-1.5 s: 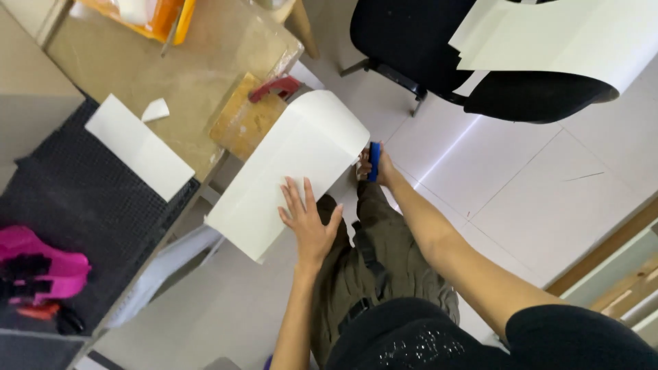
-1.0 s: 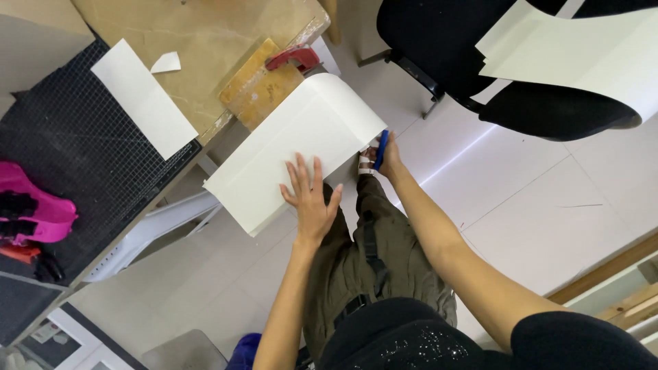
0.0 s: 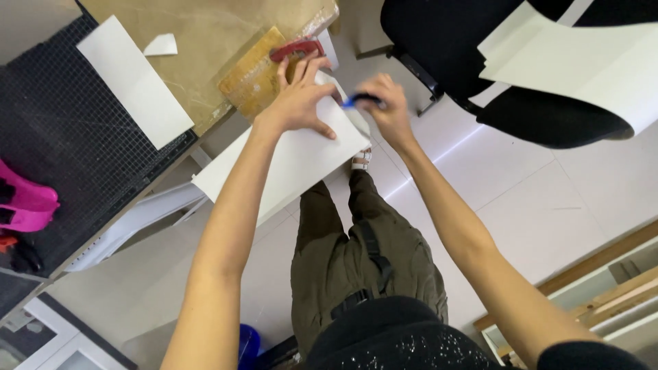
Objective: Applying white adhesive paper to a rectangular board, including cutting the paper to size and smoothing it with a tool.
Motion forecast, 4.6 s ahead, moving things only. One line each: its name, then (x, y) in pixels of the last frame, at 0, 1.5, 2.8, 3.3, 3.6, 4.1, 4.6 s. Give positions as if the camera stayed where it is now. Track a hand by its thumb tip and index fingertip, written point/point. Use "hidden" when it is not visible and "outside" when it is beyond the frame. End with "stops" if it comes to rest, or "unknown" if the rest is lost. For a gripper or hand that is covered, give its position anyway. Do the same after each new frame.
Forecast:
white paper-covered box frame: (283, 150) (292, 141) (313, 133) (319, 131) (324, 120) stops
blue squeegee: (362, 101) (373, 142) (336, 243) (416, 143) (403, 117) (379, 130) (317, 168)
left hand: (336, 138)/(336, 104) (325, 189)/(304, 154) (269, 183)/(273, 179) (292, 183)/(280, 174) (312, 177)/(289, 170) (314, 176)/(290, 169) (312, 176)/(297, 169)
right hand: (353, 101)/(351, 97) (373, 127)/(364, 133) (304, 227)/(294, 215) (415, 111)/(403, 107) (399, 119)/(414, 91) (355, 142)/(359, 127) (328, 164)/(328, 153)

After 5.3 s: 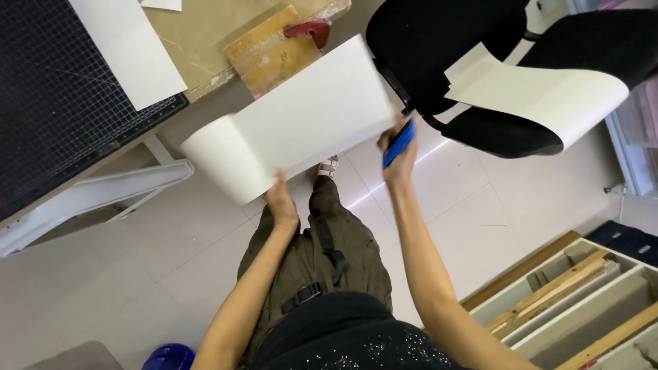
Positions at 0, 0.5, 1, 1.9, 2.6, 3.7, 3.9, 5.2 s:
white paper-covered box frame: (308, 115) (346, 100) (350, 101) (354, 87) (333, 98) (336, 102) (336, 103) outside
blue squeegee: (399, 143) (329, 197) (432, 124) (253, 114) (431, 138) (377, 153) (381, 150) outside
left hand: (280, 167)/(277, 163) (261, 159)/(261, 152) (304, 159)/(277, 143) (314, 160)/(274, 143) (291, 168)/(267, 151) (276, 150)/(271, 141) (307, 154)/(272, 132) (568, 131)/(641, 123)
right hand: (416, 119)/(387, 109) (320, 168)/(312, 163) (450, 104)/(429, 100) (269, 101)/(262, 105) (458, 106)/(425, 90) (365, 125)/(363, 140) (369, 122)/(370, 135) outside

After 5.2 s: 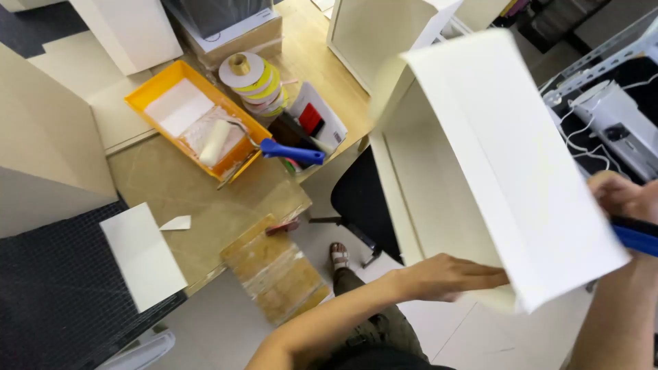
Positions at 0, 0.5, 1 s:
white paper-covered box frame: (493, 170) (432, 107) (149, 213)
blue squeegee: (634, 235) (561, 142) hidden
left hand: (474, 283)/(506, 280) (413, 219)/(432, 220) (215, 282)/(217, 266)
right hand: (653, 193)/(588, 196) (512, 140)/(507, 130) unknown

